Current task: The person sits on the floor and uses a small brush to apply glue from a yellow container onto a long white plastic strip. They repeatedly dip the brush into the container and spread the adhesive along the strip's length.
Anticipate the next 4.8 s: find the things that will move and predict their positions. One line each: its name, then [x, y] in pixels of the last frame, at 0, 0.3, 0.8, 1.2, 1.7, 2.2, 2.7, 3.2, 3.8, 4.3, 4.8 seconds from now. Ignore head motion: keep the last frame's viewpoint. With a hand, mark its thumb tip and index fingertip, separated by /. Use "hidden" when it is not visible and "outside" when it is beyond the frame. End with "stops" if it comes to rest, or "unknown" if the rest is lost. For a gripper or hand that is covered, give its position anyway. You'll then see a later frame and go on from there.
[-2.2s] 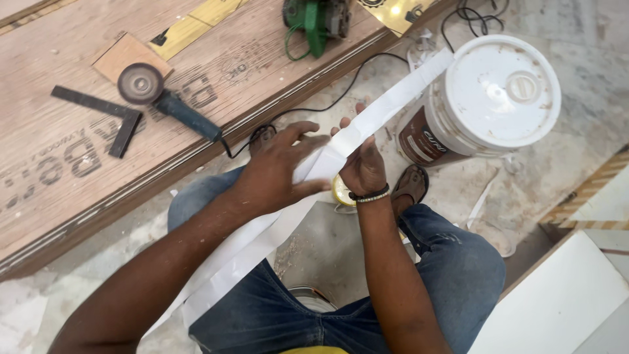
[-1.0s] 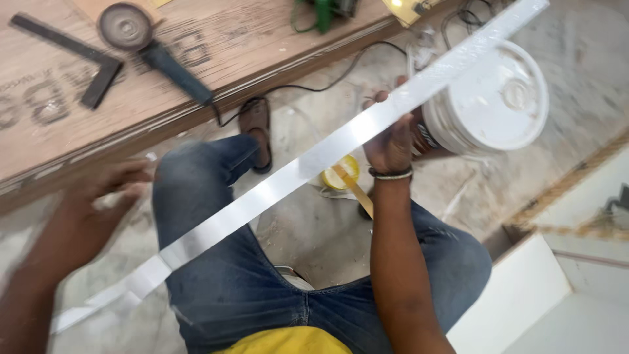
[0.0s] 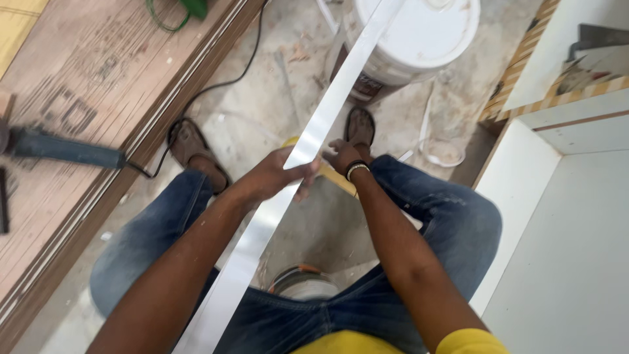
long white plastic strip: [295, 169] [290, 178] [278, 185] [274, 193] [277, 186] [276, 189] [273, 190] [272, 190] [270, 194] [276, 187] [285, 167]
gold and white glue applicator stick: [337, 178] [346, 174] [331, 181] [342, 185] [332, 183] [332, 191] [327, 194] [325, 197] [319, 214] [328, 203] [374, 122]
left hand: [320, 165]/[318, 166] [316, 156]/[315, 164] [309, 154]/[310, 163] [311, 147]/[312, 155] [315, 145]/[311, 153] [318, 143]/[311, 154] [314, 142]/[311, 153] [314, 139]/[311, 149] [315, 140]/[313, 146] [320, 142]/[315, 149] [318, 136]/[313, 145]
right hand: [326, 152]/[333, 141] [331, 167]/[332, 164] [302, 165]/[304, 161] [314, 177]/[318, 170] [300, 176]/[304, 165] [320, 191]/[325, 179] [325, 188]/[320, 184] [325, 179]/[316, 198] [319, 192]/[314, 195] [338, 168]/[317, 186] [383, 81]/[364, 81]

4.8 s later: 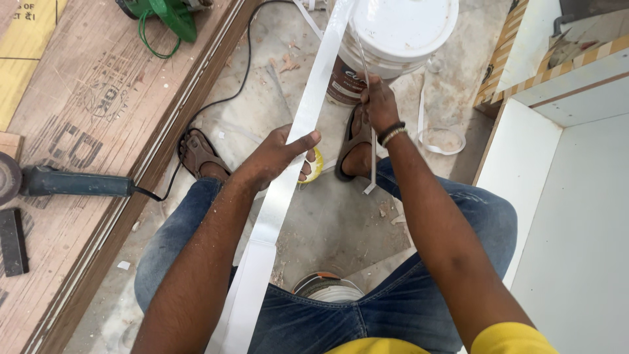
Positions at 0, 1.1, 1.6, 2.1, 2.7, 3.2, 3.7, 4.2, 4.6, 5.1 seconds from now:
long white plastic strip: [292, 167] [293, 148] [295, 140] [294, 145] [293, 149] [295, 148] [294, 148] [297, 144] [298, 143] [293, 144]
gold and white glue applicator stick: [371, 113] [372, 99] [363, 108] [364, 106] [377, 108] [366, 102] [376, 118] [371, 83] [347, 69] [356, 127]
right hand: [376, 77]/[358, 80] [362, 95]/[361, 89] [352, 76]/[346, 92] [352, 90]/[352, 109] [372, 97]/[373, 117] [357, 103]/[358, 80] [369, 120]/[373, 103] [362, 66]/[363, 54] [339, 70]/[339, 54] [348, 128]/[350, 115]

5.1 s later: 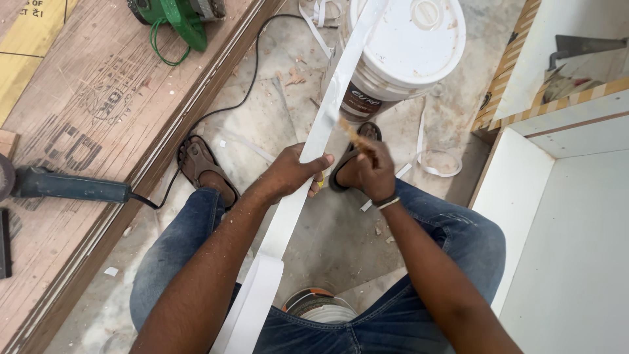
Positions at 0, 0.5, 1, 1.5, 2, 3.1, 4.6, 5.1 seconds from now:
gold and white glue applicator stick: [368, 150] [370, 98] [356, 138] [386, 116] [352, 123] [373, 116] [374, 126] [366, 132]
left hand: [332, 157]/[324, 165] [334, 158]/[326, 166] [334, 156]/[327, 162] [336, 157]/[327, 165] [336, 157]/[327, 164] [319, 187]/[314, 162] [300, 170]/[307, 175] [297, 170]/[299, 172]
right hand: [360, 151]/[362, 138] [366, 93]/[363, 80] [349, 136]/[353, 123] [376, 104]/[376, 94] [345, 125]/[346, 111] [365, 120]/[364, 111] [369, 128]/[369, 119] [362, 135]/[361, 126]

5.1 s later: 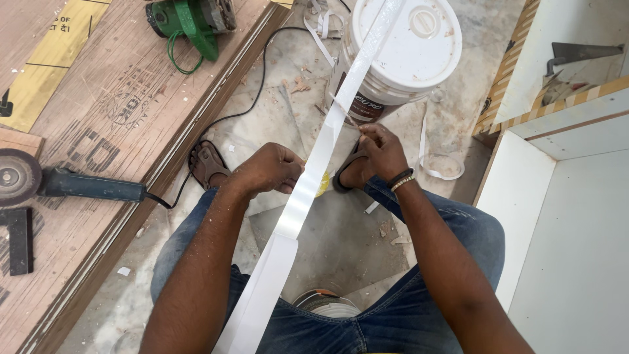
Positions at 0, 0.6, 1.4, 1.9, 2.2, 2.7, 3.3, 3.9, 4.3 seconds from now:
long white plastic strip: [313, 172] [312, 174] [312, 166] [311, 170] [307, 168] [311, 162] [302, 195] stops
gold and white glue applicator stick: [366, 136] [349, 142] [372, 134] [350, 145] [353, 210] [355, 160] [379, 221] [350, 191] [346, 191]
left hand: [302, 168]/[303, 170] [303, 161]/[305, 165] [302, 161]/[302, 162] [307, 154]/[307, 157] [303, 148]/[304, 151] [301, 160]/[300, 164] [304, 162]/[304, 165] stops
right hand: [362, 139]/[361, 131] [344, 149]/[345, 137] [366, 138]/[366, 130] [344, 152]/[344, 142] [347, 207]/[350, 193] [348, 163]/[346, 156] [372, 189]/[365, 190] [293, 162]/[294, 176] [302, 159]/[301, 169]

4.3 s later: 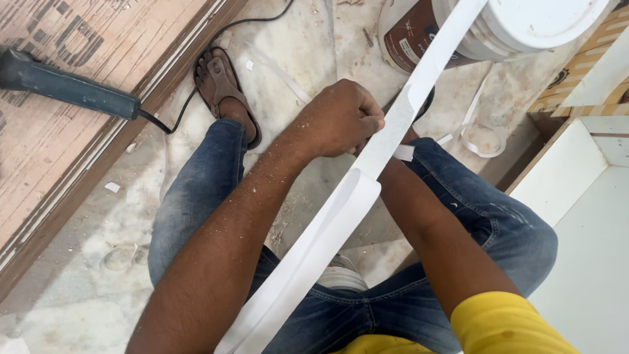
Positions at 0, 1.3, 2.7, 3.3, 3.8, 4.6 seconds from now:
long white plastic strip: [371, 162] [367, 159] [374, 139] [373, 137] [381, 126] [383, 89]
gold and white glue applicator stick: [393, 150] [362, 168] [429, 146] [428, 147] [437, 160] [471, 142]
left hand: [382, 122]/[378, 126] [385, 123]/[375, 119] [383, 112]/[374, 109] [384, 107]/[377, 108] [387, 101]/[379, 104] [382, 72]/[380, 74]
right hand: [348, 100]/[345, 112] [362, 157]/[349, 159] [442, 129]/[431, 112] [420, 156]/[435, 126] [431, 173]/[442, 143] [483, 110]/[464, 114]

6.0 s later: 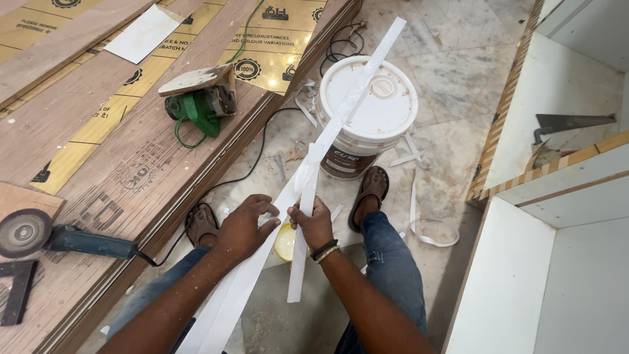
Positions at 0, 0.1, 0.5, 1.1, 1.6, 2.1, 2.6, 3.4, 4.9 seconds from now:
long white plastic strip: [293, 192] [293, 193] [295, 200] [284, 195] [266, 238] [260, 252] [265, 224] [270, 210] [277, 202]
gold and white glue applicator stick: [304, 224] [304, 225] [314, 226] [307, 214] [307, 228] [310, 222] [309, 208] [317, 221] [341, 200]
left hand: [279, 224]/[275, 213] [279, 227]/[277, 216] [279, 238]/[280, 223] [267, 221]/[267, 211] [126, 338]/[133, 336] outside [267, 245]/[268, 230] [272, 236]/[271, 220] [277, 231]/[276, 214]
right hand: [289, 209]/[297, 206] [291, 211]/[298, 207] [303, 206]/[309, 203] [298, 195]/[304, 191] [299, 203]/[305, 198] [298, 208]/[304, 204] [296, 200]/[300, 196] [315, 227]/[318, 210] [335, 203]/[337, 192]

